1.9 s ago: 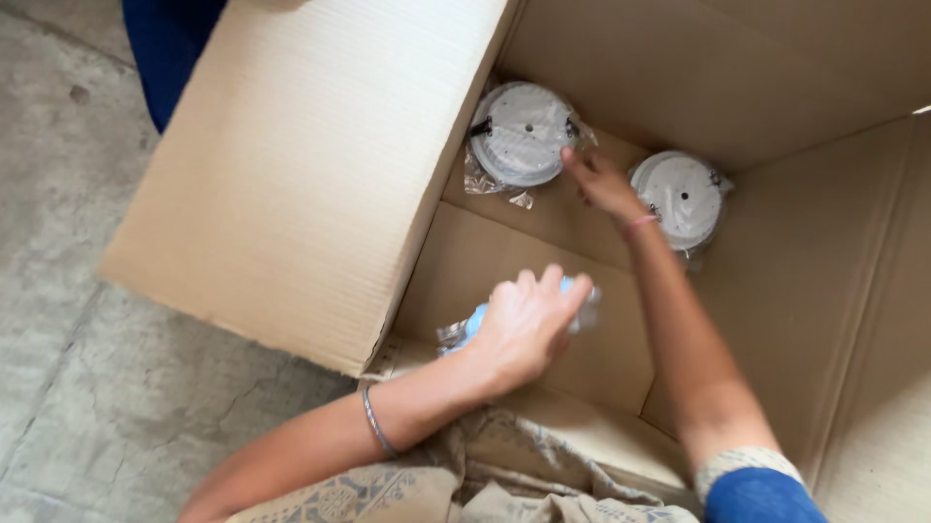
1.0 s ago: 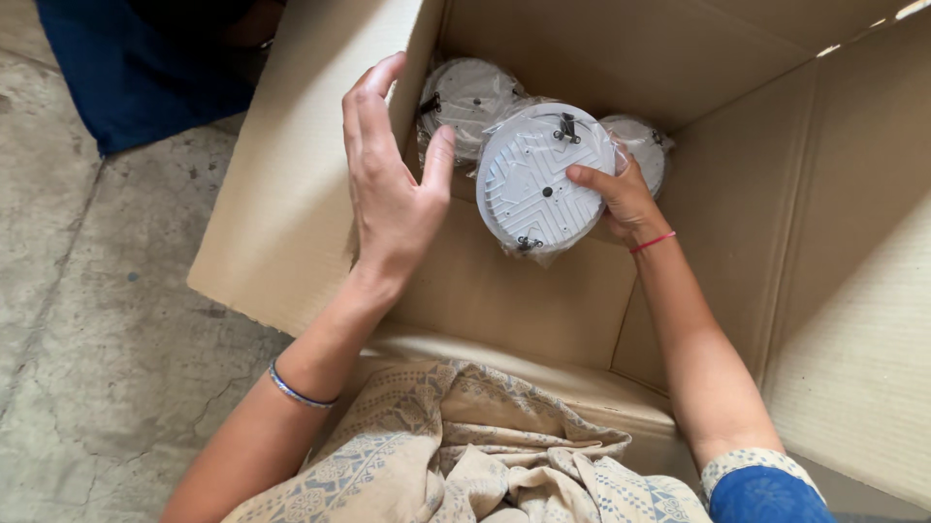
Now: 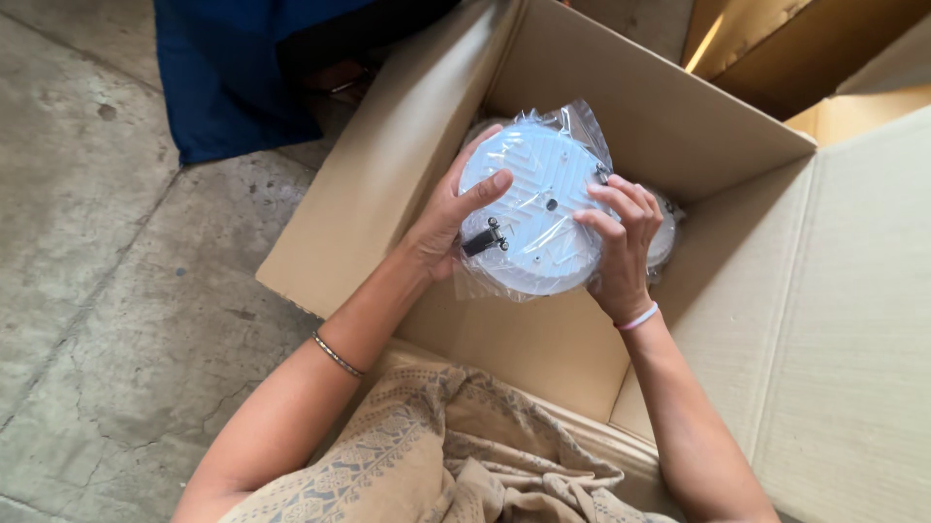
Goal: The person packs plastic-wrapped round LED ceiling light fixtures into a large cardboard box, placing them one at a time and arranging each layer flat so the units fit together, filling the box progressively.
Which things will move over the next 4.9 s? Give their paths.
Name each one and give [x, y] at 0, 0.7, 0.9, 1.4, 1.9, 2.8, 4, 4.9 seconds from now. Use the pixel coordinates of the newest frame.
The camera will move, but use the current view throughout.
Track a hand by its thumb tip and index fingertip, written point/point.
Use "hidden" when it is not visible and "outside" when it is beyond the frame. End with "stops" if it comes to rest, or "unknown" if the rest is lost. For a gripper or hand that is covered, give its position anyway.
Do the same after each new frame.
plastic-wrapped round white LED light: [534, 206] [568, 167] [581, 167] [518, 133] [521, 139] [510, 144] stops
plastic-wrapped round white LED light: hidden hidden hidden hidden hidden [541, 128] [632, 202] [517, 258]
left hand: [505, 178]/[506, 132] [472, 158]/[472, 161] [484, 159]/[438, 102] [449, 213]/[412, 131] [439, 212]/[406, 128] [432, 209]/[400, 124] [433, 203]/[423, 120] [445, 201]/[430, 121]
right hand: [549, 247]/[581, 214] [581, 208]/[604, 182] [613, 178]/[602, 173] [558, 134]/[530, 149] [542, 142]/[527, 188] [567, 159]/[571, 177] [669, 229]/[666, 183] [547, 253]/[546, 216]

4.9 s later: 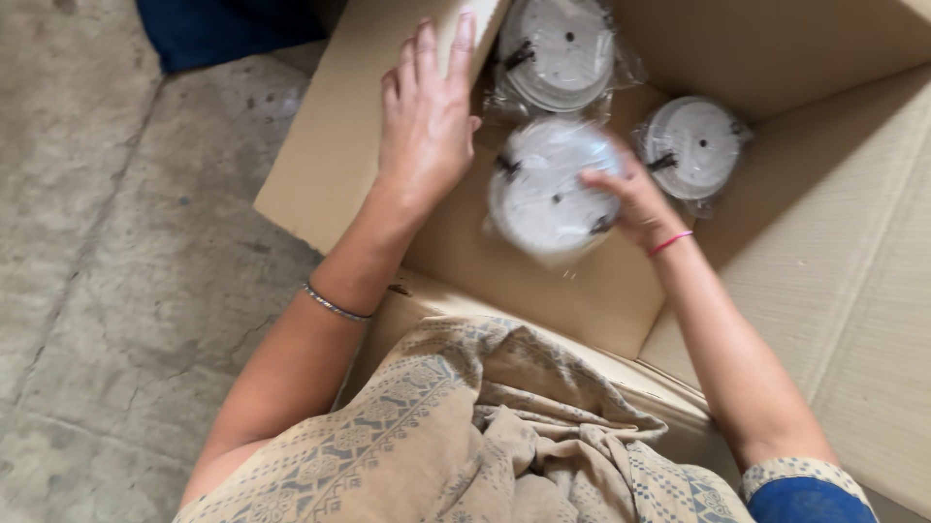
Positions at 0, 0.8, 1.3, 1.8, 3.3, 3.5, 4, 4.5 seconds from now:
plastic-wrapped round white LED light: [556, 189] [472, 235] stops
plastic-wrapped round white LED light: hidden outside outside [738, 97] [585, 155] [581, 167] stops
left hand: [472, 118]/[456, 12] [453, 125]/[443, 12] [462, 121]/[453, 16] [460, 121]/[450, 10] [472, 118]/[465, 11] [463, 109]/[469, 6] stops
right hand: [585, 181]/[585, 135] [491, 206]/[510, 183] outside [779, 136]/[763, 86] [569, 213]/[571, 190] [568, 226]/[565, 207] [572, 224]/[561, 212] [582, 216]/[573, 201]

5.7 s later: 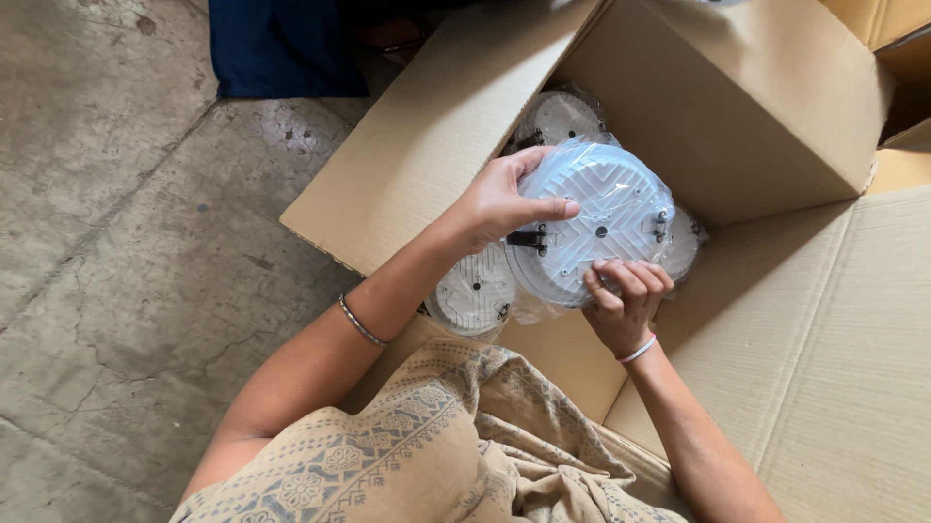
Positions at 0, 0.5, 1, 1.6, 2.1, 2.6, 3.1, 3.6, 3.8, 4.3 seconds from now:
plastic-wrapped round white LED light: [591, 225] [551, 249] [474, 294] [465, 286] [470, 293] stops
plastic-wrapped round white LED light: hidden hidden hidden hidden [648, 108] [691, 141] [650, 213] [596, 371] stops
left hand: [577, 211]/[576, 158] [559, 181]/[538, 124] [477, 271]/[488, 239] [422, 281]/[429, 254] [454, 264]/[455, 259] [450, 270]/[461, 257] [436, 265]/[445, 256] [429, 271]/[434, 257] [429, 275]/[435, 260] [431, 279]/[436, 260]
right hand: [594, 273]/[588, 277] [586, 262]/[593, 239] [503, 286]/[504, 259] [495, 292]/[484, 287] [718, 86]/[688, 80] [701, 190]/[700, 164] [680, 242]/[685, 203] [589, 365]/[553, 341] [587, 363]/[538, 347] [567, 328]/[549, 303]

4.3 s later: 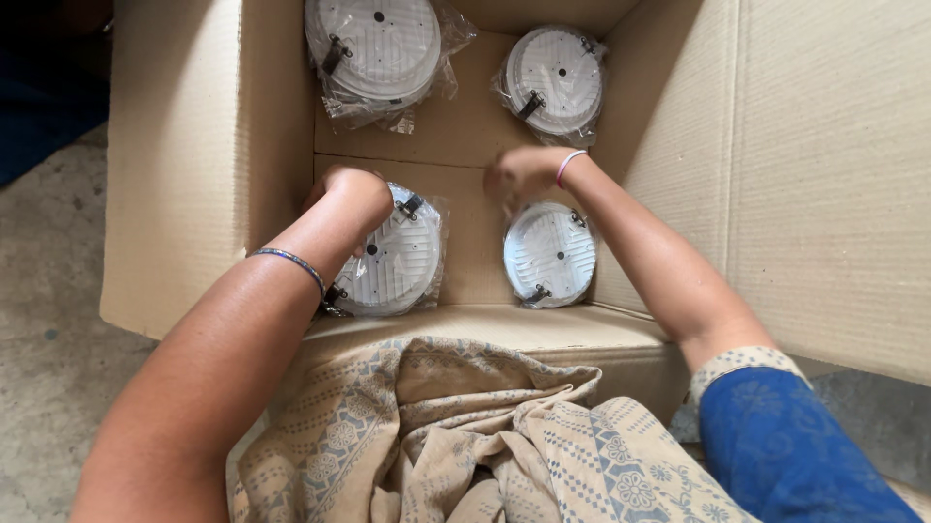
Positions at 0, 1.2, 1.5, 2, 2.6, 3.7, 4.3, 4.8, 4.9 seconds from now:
plastic-wrapped round white LED light: hidden outside [519, 16] [512, 19] [503, 32] [577, 58] [568, 62] [519, 74] [519, 74]
left hand: [357, 250]/[352, 228] [494, 102]/[470, 32] [483, 74]/[463, 47] [471, 77]/[458, 53] [453, 88]/[449, 67] [454, 120]/[414, 52] [468, 116]/[428, 49] [460, 23]/[402, 2] [447, 2]/outside
right hand: [513, 223]/[486, 206] [578, 8]/outside [576, 53]/[551, 33] [564, 59]/[549, 32] [545, 75]/[544, 41] [593, 53]/[587, 55] [622, 41]/[637, 76] outside outside

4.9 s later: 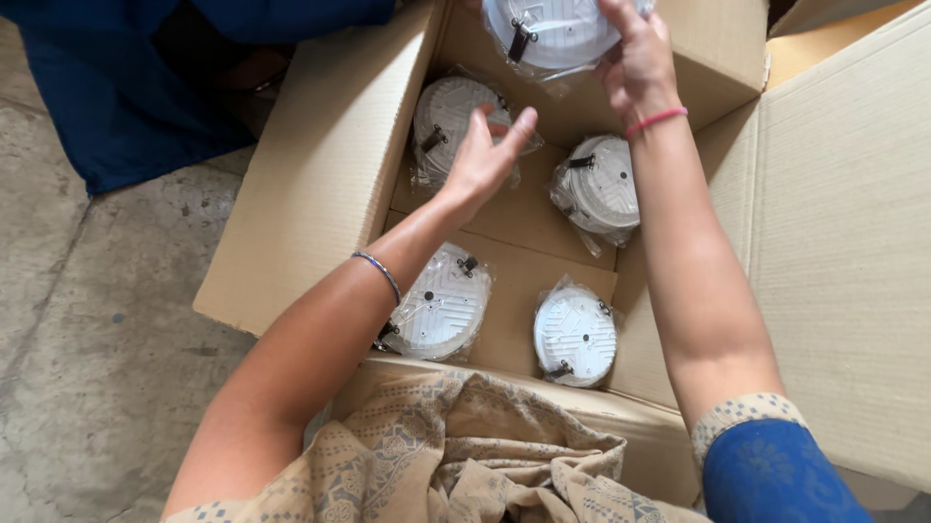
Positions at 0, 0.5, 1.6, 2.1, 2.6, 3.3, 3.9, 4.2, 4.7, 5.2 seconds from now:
plastic-wrapped round white LED light: [560, 26] [577, 157] [518, 239] [521, 249] stops
plastic-wrapped round white LED light: hidden hidden hidden hidden [573, 28] [583, 172] [577, 189] [595, 196] [595, 332] [590, 339]
left hand: [528, 119]/[484, 105] [544, 162]/[527, 141] [513, 197]/[484, 136] [518, 191]/[483, 134] [508, 102]/[490, 104] [524, 170]/[509, 129] [529, 187]/[510, 139] [535, 154]/[519, 126] [535, 155]/[529, 149] [533, 153]/[519, 159]
right hand: outside [613, 182]/[591, 165] [538, 241]/[532, 248] [587, 169]/[590, 172] [629, 4]/outside [579, 203]/[615, 151] [593, 190]/[611, 158] [622, 182]/[619, 157] [590, 300]/[564, 282] [585, 326]/[563, 290]

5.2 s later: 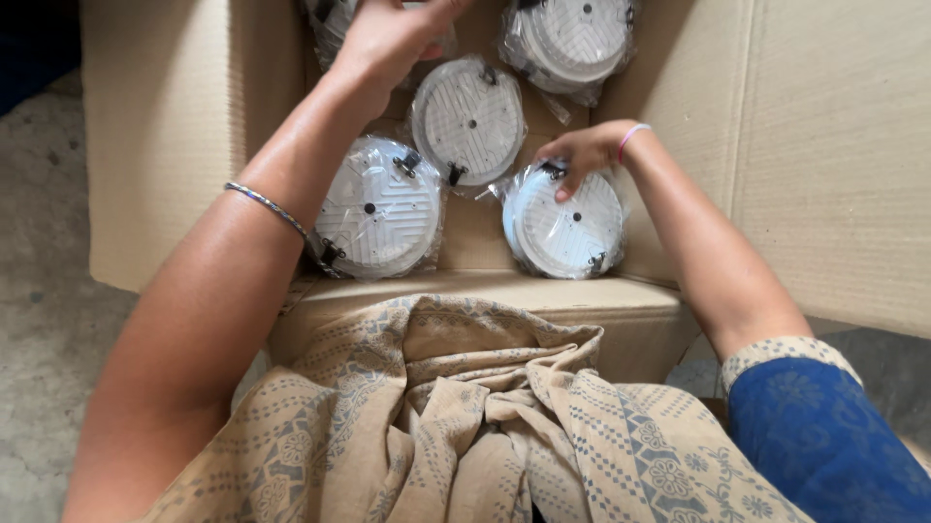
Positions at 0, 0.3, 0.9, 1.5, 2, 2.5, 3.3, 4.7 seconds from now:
plastic-wrapped round white LED light: hidden outside outside outside [520, 5] outside outside [510, 15]
left hand: outside/[455, 8] outside [480, 31]/outside [477, 10]/outside outside outside [474, 37]/outside [462, 4]/outside
right hand: [564, 204]/[538, 167] [566, 201]/[539, 157] outside [576, 26]/outside [571, 22]/outside [529, 65]/[530, 25] outside outside

